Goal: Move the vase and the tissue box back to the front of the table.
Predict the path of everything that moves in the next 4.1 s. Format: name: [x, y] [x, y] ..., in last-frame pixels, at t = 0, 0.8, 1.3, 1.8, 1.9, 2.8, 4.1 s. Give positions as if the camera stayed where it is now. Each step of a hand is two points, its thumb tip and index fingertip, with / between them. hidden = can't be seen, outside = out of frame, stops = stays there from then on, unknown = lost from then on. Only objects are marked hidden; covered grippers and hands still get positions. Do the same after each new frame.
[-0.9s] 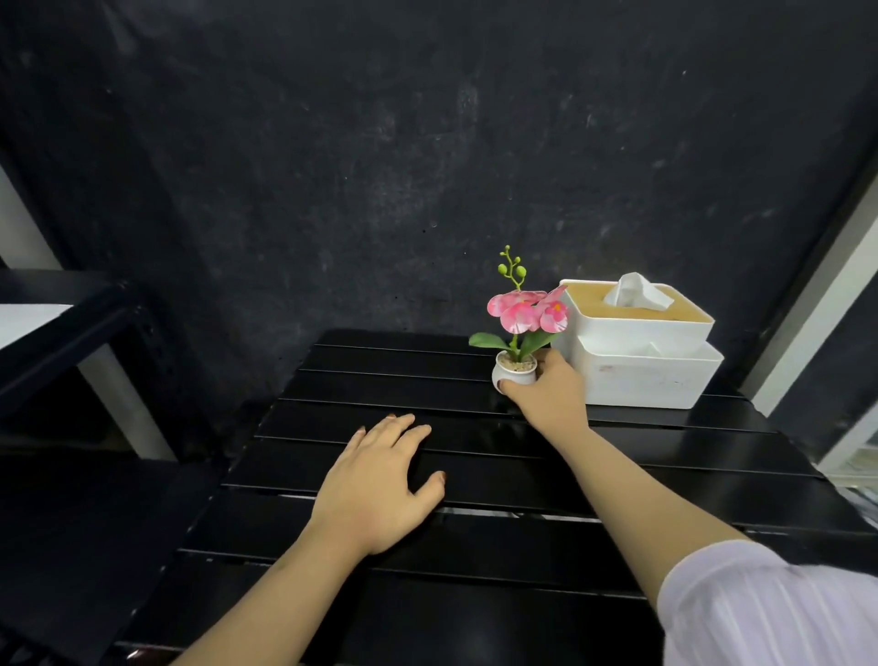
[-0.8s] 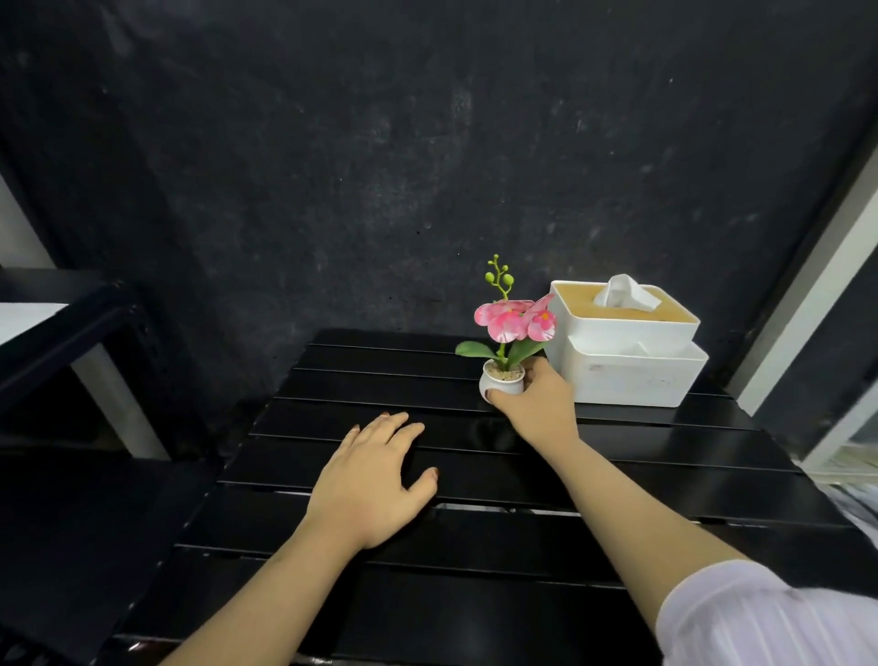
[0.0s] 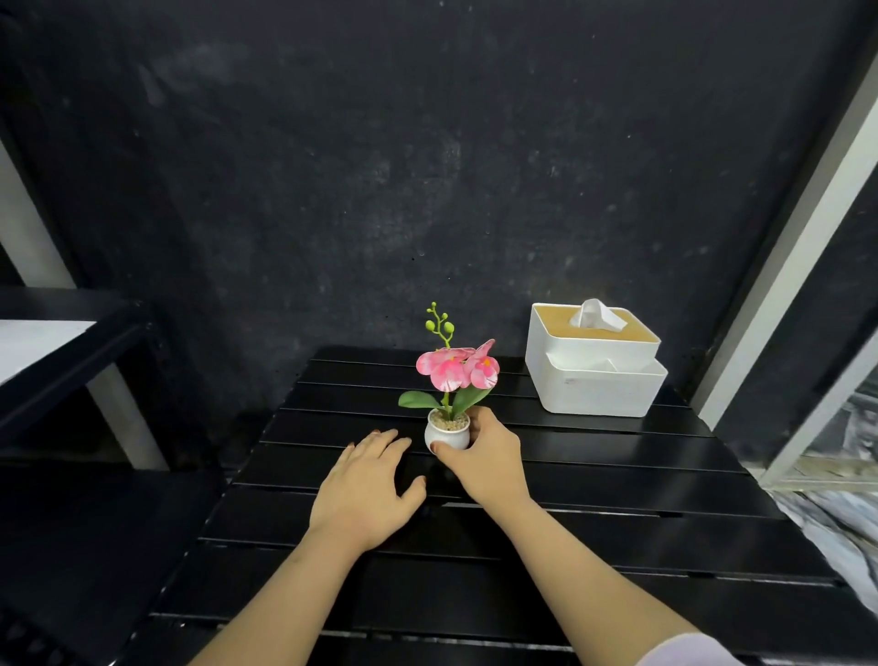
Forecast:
white tissue box with wooden lid: [594, 358] [594, 358] [594, 358] [597, 358] [597, 358] [622, 402] [599, 439]
left hand: [425, 473]/[412, 428] [464, 506]/[444, 453] [591, 437]/[567, 386] [597, 379]/[574, 330] [597, 381]/[574, 331] [589, 423]/[579, 351] [563, 480]/[555, 395]
right hand: [434, 442]/[452, 418] [526, 462]/[550, 413] [643, 414]/[660, 374] [626, 380]/[658, 333] [623, 379]/[650, 335] [635, 439]/[688, 391] [651, 495]/[681, 405]

